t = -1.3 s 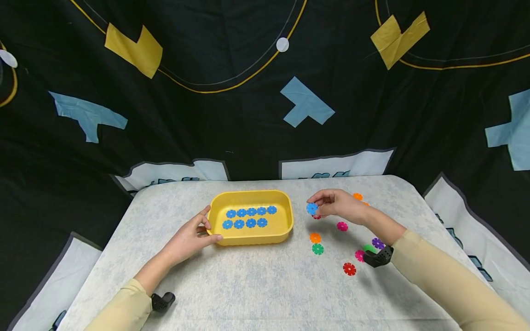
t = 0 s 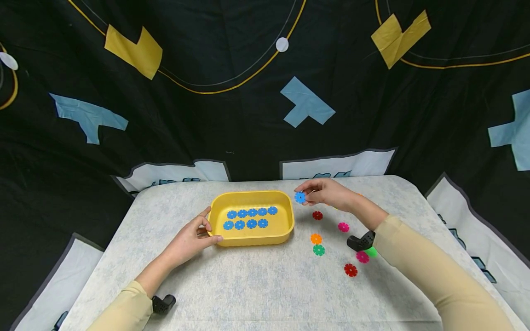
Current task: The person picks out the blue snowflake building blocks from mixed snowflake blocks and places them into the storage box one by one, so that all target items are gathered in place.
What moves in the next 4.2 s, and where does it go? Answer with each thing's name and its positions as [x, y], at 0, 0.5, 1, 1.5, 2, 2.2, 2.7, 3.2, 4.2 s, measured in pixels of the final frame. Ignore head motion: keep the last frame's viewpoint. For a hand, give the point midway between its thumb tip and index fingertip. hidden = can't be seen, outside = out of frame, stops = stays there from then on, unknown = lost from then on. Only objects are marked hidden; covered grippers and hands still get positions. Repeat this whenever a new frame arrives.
blue snowflake block: [300, 198] [294, 196] [286, 195] [283, 195] [277, 197] [276, 198] [270, 204] [267, 213] [273, 220]
right hand: [294, 194] [289, 192] [281, 192] [276, 193] [271, 195] [269, 196] [263, 202] [261, 210] [268, 216]

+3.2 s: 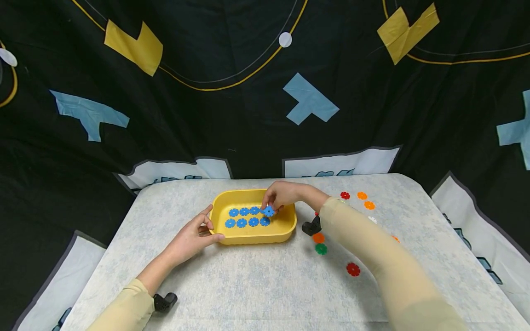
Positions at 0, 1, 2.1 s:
blue snowflake block: [269, 211] [275, 219] [276, 220]

